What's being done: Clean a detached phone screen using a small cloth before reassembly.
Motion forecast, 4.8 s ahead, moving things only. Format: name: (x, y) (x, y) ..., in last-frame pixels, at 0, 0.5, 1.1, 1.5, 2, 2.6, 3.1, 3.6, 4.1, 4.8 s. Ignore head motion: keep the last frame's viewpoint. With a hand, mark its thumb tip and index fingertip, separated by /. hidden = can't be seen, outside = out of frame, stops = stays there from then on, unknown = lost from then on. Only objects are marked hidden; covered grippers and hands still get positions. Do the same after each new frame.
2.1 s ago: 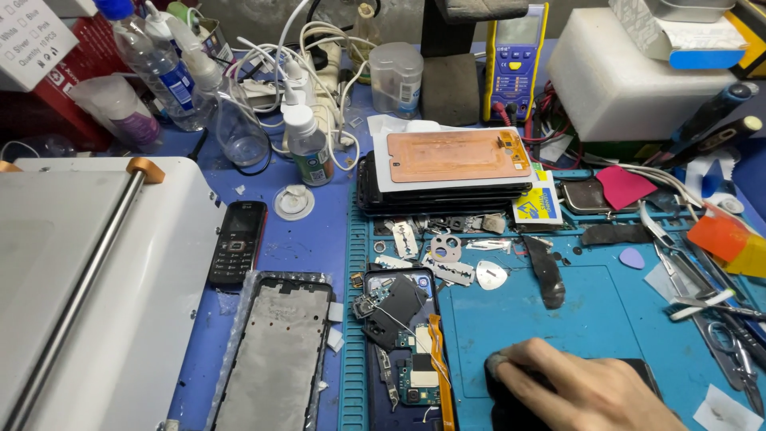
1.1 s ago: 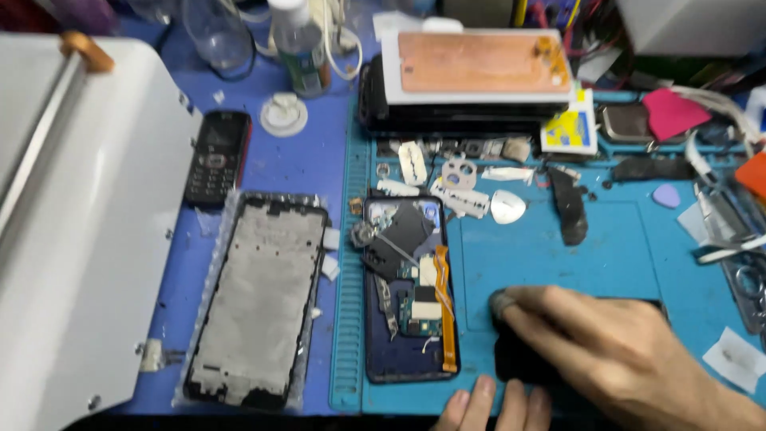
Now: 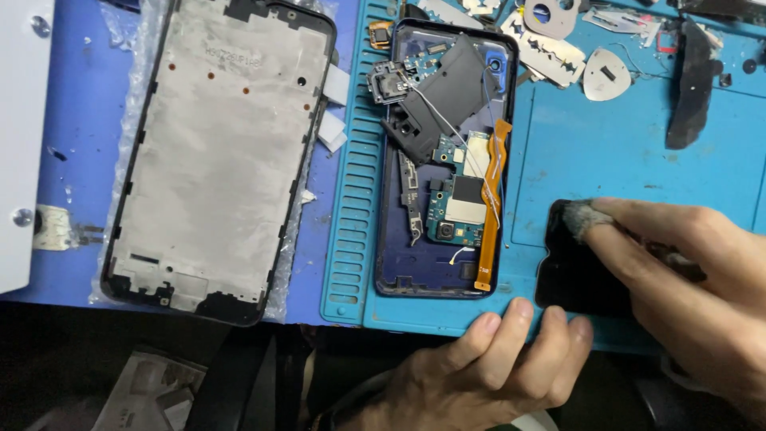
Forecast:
small grey cleaning cloth: (582, 219) (589, 213) (566, 201) (590, 230) (576, 230) (557, 218) (564, 227) (560, 232) (558, 243) (557, 235)
left hand: (562, 323)/(582, 320) (557, 320)/(578, 317) (555, 322)/(581, 314) (557, 323)/(585, 323) (557, 318)/(578, 317) (544, 311)/(574, 307) (538, 318)/(570, 312) (541, 321)/(566, 319) (551, 327)/(573, 319) (553, 317)/(576, 312)
right hand: (624, 271)/(587, 234) (632, 252)/(592, 227) (610, 248)/(572, 213) (624, 270)/(596, 246) (616, 280)/(582, 249) (597, 266)/(563, 229) (599, 285)/(567, 248) (591, 285)/(564, 248) (584, 294)/(560, 260) (585, 293)/(556, 254)

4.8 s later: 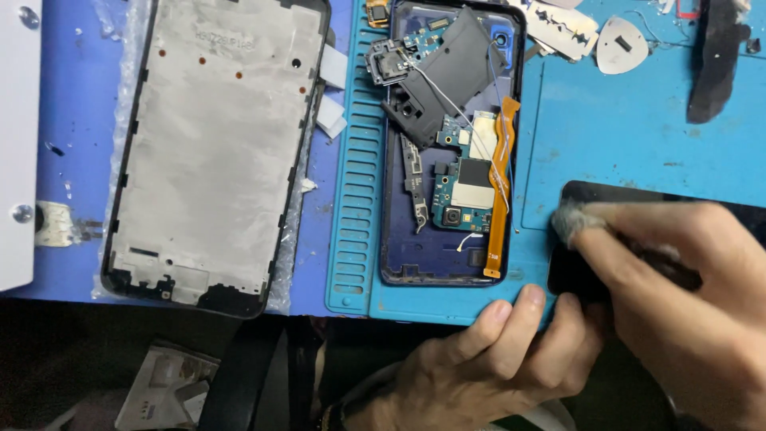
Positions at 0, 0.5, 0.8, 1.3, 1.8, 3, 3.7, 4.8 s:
small grey cleaning cloth: (572, 220) (580, 227) (578, 227) (583, 232) (581, 217) (574, 221) stops
left hand: (566, 306)/(592, 301) (566, 306)/(595, 306) (567, 312)/(594, 303) (565, 308)/(596, 304) (563, 306)/(593, 303) (561, 308)/(594, 310) (580, 314)/(601, 312) (577, 315)/(608, 315)
right hand: (601, 282)/(570, 241) (606, 280)/(586, 244) (611, 275)/(579, 243) (616, 278)/(594, 252) (617, 264)/(588, 232) (615, 284)/(582, 232) (618, 285)/(583, 250) (631, 279)/(592, 241)

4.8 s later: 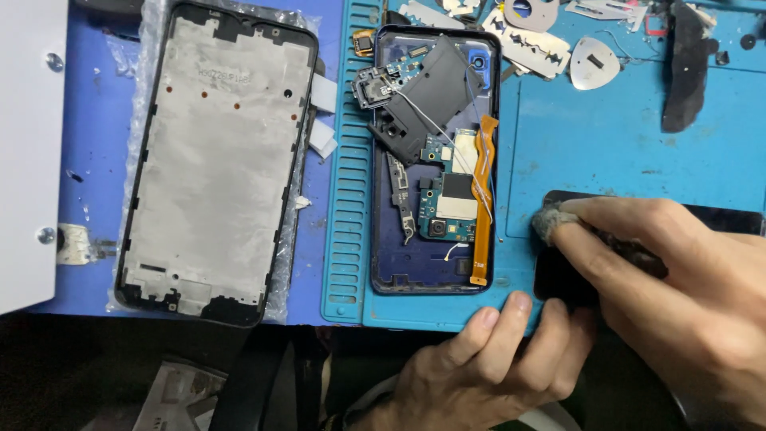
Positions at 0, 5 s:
small grey cleaning cloth: (551, 221) (581, 223)
right hand: (606, 273)/(565, 238) (615, 267)/(593, 240)

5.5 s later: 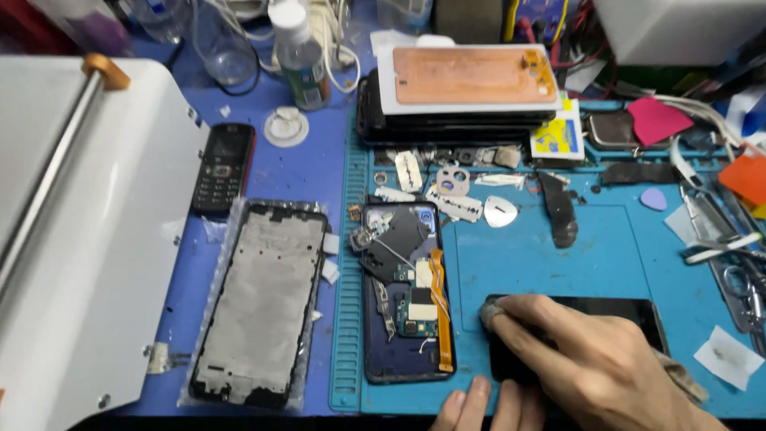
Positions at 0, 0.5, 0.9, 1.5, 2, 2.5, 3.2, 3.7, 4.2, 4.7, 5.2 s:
small grey cleaning cloth: (491, 314) (487, 321) (495, 312) (503, 327) (500, 325) (500, 323) (492, 318) (490, 314) (493, 315) (500, 320) (507, 324)
right hand: (517, 352)/(498, 321) (524, 354)/(493, 330) (540, 343)/(498, 320) (542, 363)/(508, 339) (539, 357)/(507, 336) (540, 358)/(505, 330) (543, 347)/(502, 325) (530, 340)/(495, 320) (538, 352)/(499, 326) (542, 349)/(507, 334) (548, 355)/(513, 336)

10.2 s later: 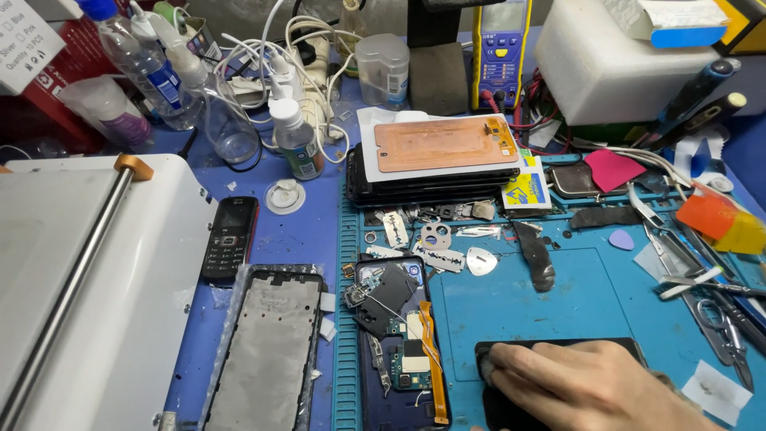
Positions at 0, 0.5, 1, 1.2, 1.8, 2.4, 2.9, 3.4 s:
small grey cleaning cloth: (488, 366) (486, 372) (486, 385) (480, 379) (477, 387) (487, 383) stops
right hand: (519, 391)/(502, 376) (519, 397)/(496, 376) (523, 425)/(494, 391) (514, 408)/(492, 391) (517, 409)/(488, 400) (526, 407)/(494, 396) (515, 408)/(492, 397) (526, 413)/(495, 401)

